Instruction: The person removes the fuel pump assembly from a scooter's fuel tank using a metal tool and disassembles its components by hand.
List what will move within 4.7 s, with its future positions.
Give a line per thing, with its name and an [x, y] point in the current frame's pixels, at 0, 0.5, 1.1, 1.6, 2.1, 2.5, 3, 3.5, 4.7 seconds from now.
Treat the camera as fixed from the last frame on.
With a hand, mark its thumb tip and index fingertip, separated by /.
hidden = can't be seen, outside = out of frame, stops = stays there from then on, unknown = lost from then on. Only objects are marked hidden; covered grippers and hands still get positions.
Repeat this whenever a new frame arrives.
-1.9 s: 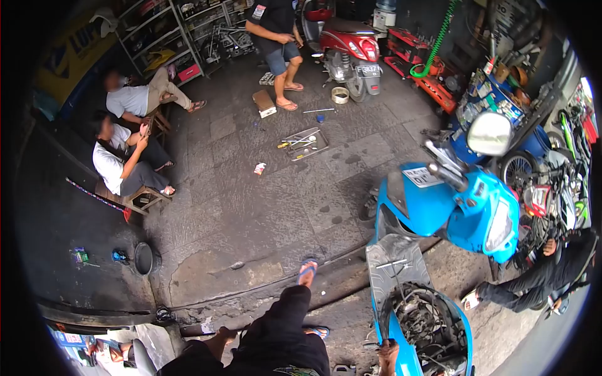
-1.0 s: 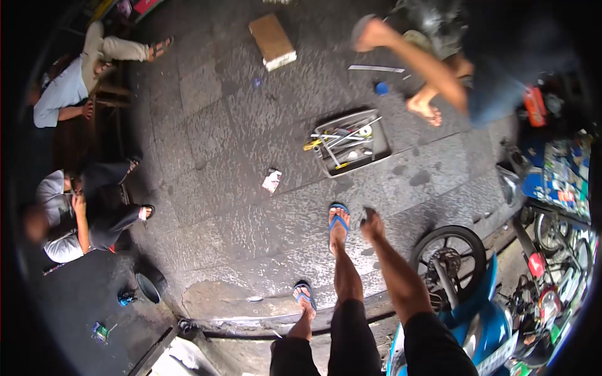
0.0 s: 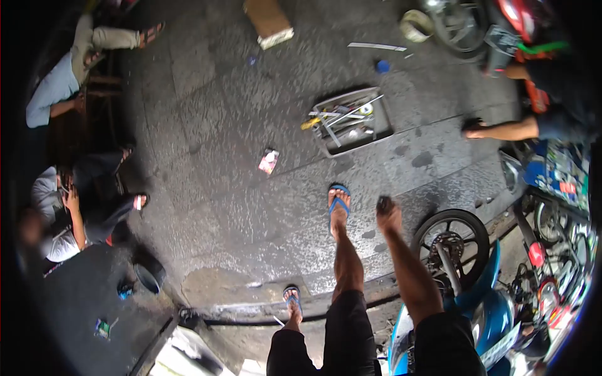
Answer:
screwdriver with black and yellow handle: [384, 203] outside outside outside outside outside outside outside outside
left hand: [293, 331]/[290, 330] [248, 344]/[244, 340] outside outside outside stops
right hand: [378, 202]/[381, 197] outside outside outside outside outside outside outside outside

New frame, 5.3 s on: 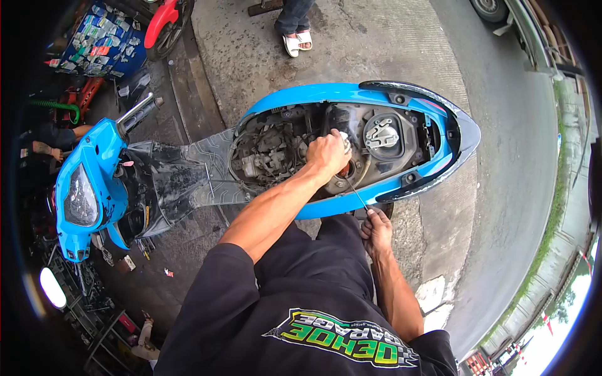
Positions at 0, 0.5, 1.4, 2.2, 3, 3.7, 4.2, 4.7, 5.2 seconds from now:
screwdriver with black and yellow handle: [364, 204] [362, 206] [368, 190] [363, 196] [358, 200] [353, 171] [356, 186] [343, 186] [361, 194]
right hand: [370, 210]/[368, 210] [369, 211]/[367, 212] [370, 195]/[372, 192] [366, 205]/[369, 199] [363, 206]/[358, 201] [354, 176]/[354, 181] [357, 191]/[359, 187] [341, 190]/[346, 187] [367, 199]/[362, 197]

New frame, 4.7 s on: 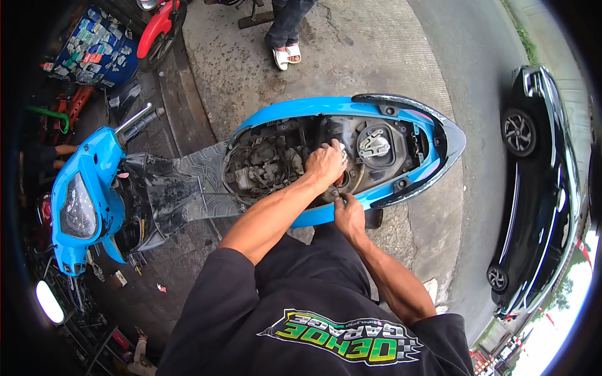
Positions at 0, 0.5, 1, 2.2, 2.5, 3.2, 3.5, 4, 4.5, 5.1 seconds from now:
screwdriver with black and yellow handle: [340, 195] [357, 201] [336, 203] [363, 193] [369, 188] [347, 205] [340, 212] [336, 210] [324, 209] [339, 206]
left hand: [345, 161]/[332, 145] [341, 158]/[324, 150] [340, 159]/[322, 154] [343, 159]/[325, 150] [342, 160]/[323, 152] [346, 161]/[327, 150] [345, 166]/[326, 152] [345, 163]/[328, 150] stops
right hand: [338, 198]/[341, 195] [363, 205]/[357, 204] [335, 206]/[329, 211] [368, 198]/[374, 198] [371, 190]/[378, 188] [349, 208]/[351, 212] [340, 218]/[339, 217] [336, 214]/[330, 216] [320, 216]/[318, 214] [337, 215]/[338, 220]

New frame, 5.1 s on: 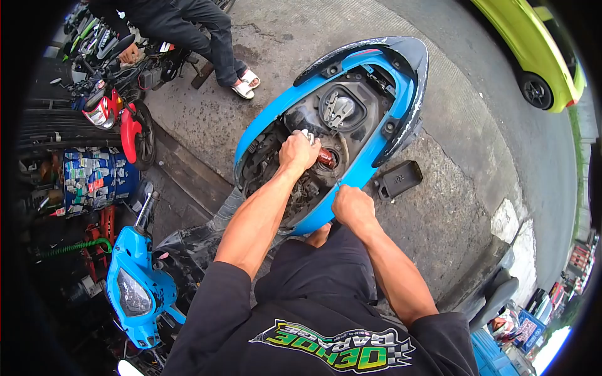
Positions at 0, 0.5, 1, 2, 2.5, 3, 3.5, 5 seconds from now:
screwdriver with black and yellow handle: [338, 185] [327, 191] [328, 192] [330, 192] [327, 194] [330, 200] [337, 194] [351, 160]
left hand: [319, 140]/[300, 140] [317, 142]/[298, 147] [316, 140]/[296, 143] [317, 141]/[295, 149] [337, 167]/[336, 156] [336, 168]/[331, 164] [337, 165]/[332, 161] [312, 139]/[298, 148]
right hand: [339, 195]/[346, 199] [323, 198]/[321, 201] [324, 201]/[322, 203] [326, 197]/[322, 205] [324, 201]/[324, 208] [329, 207]/[335, 200] [332, 207]/[340, 198] [354, 160]/[367, 159]

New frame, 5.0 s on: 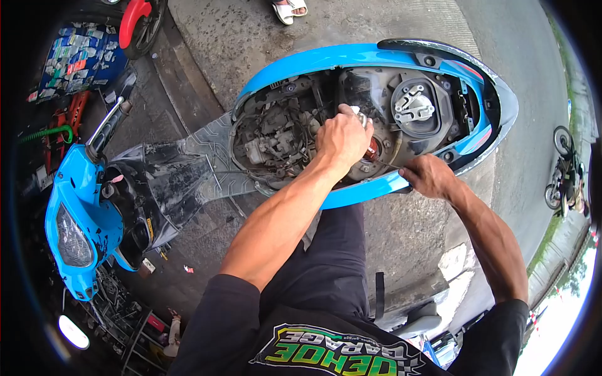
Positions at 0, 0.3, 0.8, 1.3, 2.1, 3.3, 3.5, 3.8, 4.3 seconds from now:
screwdriver with black and yellow handle: [395, 167] [373, 182] [398, 200] [376, 160] [376, 154] [388, 154] [383, 156] [384, 155] [393, 159]
red fuel pump assembly with white metal top: [368, 138] [370, 136] [368, 136] [366, 136] [369, 134] [363, 144] [364, 145] stops
left hand: [369, 121]/[344, 119] [372, 119]/[347, 119] [372, 126]/[346, 116] [373, 126]/[345, 118] [377, 126]/[350, 117] [364, 133]/[335, 127] [365, 136]/[340, 129] [361, 135]/[336, 132] [361, 134]/[334, 140]
right hand: [402, 171]/[412, 175] [378, 186]/[385, 197] [407, 208]/[411, 210] [371, 163]/[380, 173] [366, 159]/[375, 166] [370, 163]/[368, 170] [369, 166]/[368, 174] [371, 164]/[372, 170] [376, 170]/[373, 175]

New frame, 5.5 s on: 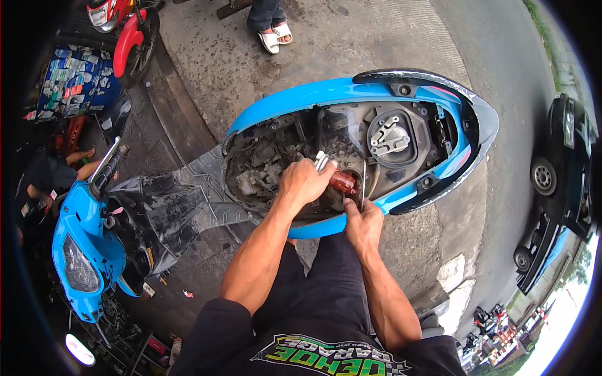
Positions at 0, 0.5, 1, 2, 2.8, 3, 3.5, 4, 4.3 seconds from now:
screwdriver with black and yellow handle: [363, 191] [354, 201] [359, 192] [373, 176] [363, 191] [359, 197] [357, 207] [348, 212] [352, 214]
left hand: [335, 165]/[313, 178] [334, 169]/[318, 172] [342, 165]/[321, 173] [329, 156]/[313, 183] [322, 167]/[308, 196] [322, 162]/[313, 191] [327, 166]/[313, 185] [329, 164]/[309, 178] [329, 166]/[310, 185]
right hand: [349, 200]/[348, 209] [348, 209]/[354, 218] [351, 201]/[364, 182] [357, 188]/[359, 173] [358, 198]/[360, 180] [356, 198]/[358, 182] [358, 209]/[361, 185] [343, 215]/[358, 186] [351, 213]/[360, 186]

